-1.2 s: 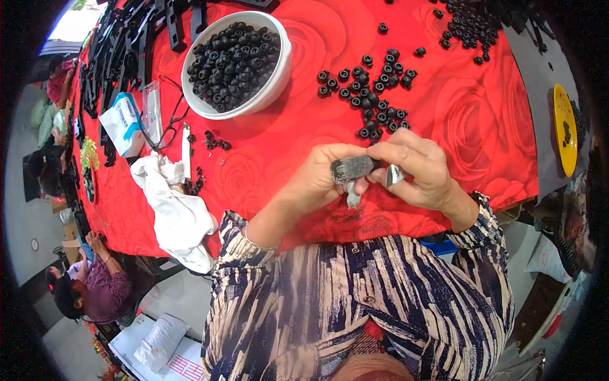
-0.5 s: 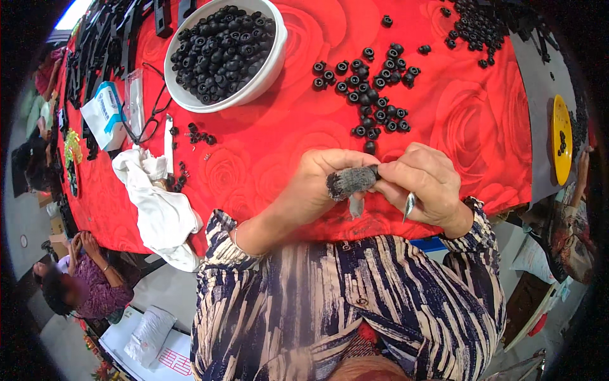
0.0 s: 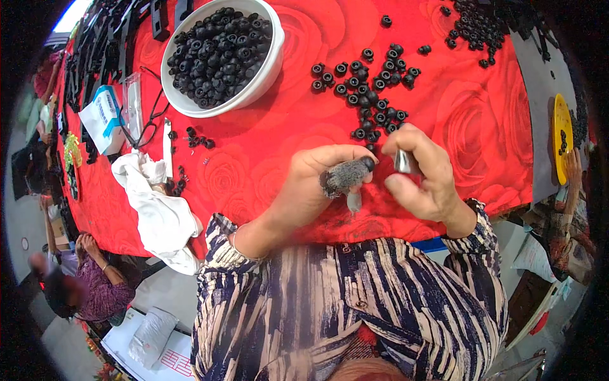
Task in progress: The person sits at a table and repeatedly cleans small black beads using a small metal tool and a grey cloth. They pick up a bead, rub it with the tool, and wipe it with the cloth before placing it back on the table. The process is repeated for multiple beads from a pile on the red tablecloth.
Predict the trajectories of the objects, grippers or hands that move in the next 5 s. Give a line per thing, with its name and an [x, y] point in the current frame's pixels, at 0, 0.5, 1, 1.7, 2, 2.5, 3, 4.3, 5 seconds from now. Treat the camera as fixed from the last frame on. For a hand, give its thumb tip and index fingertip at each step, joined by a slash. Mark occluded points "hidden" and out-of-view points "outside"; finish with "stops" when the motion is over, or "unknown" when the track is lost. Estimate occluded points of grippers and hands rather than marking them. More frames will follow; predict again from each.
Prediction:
small metal blade tool: [402, 161] [380, 153] [378, 155] [358, 202] [392, 154] [402, 177] [397, 195] [397, 202] [411, 180]
black plastic bead: [368, 164] [368, 163] [368, 165] [341, 132] [364, 153] [376, 169] [376, 181] [347, 143] hidden
left hand: [358, 168]/[371, 156] [355, 168]/[369, 156] [355, 168]/[371, 158] [330, 138]/[351, 134] [353, 164]/[363, 147] [359, 168]/[368, 160] [360, 179]/[375, 180] [334, 151]/[338, 133] [232, 97]/[226, 80]
right hand: [387, 174]/[388, 153] [387, 161]/[381, 146] [385, 164]/[378, 148] [371, 196]/[365, 183] [378, 171]/[380, 150] [373, 183]/[379, 163] [372, 198]/[375, 174] [378, 178]/[385, 168] [394, 154]/[403, 146]

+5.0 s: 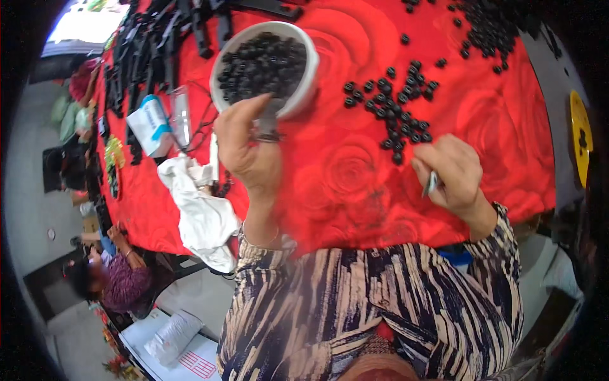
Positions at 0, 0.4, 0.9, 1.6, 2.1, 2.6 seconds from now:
small metal blade tool: [430, 184] [433, 175] [428, 176] [420, 189] [415, 203] [407, 158]
black plastic bead: hidden hidden [390, 157] [397, 177] [393, 171] [386, 165]
left hand: [272, 112]/[267, 97] [378, 154]/[380, 138] [381, 162]/[388, 156] [385, 183]/[398, 176] [383, 177]/[396, 167] [377, 171]/[389, 159]
right hand: [414, 161]/[421, 152] [415, 155]/[424, 145] [408, 171]/[407, 150] [401, 190]/[398, 169] [400, 187]/[399, 169] [410, 170]/[403, 149]

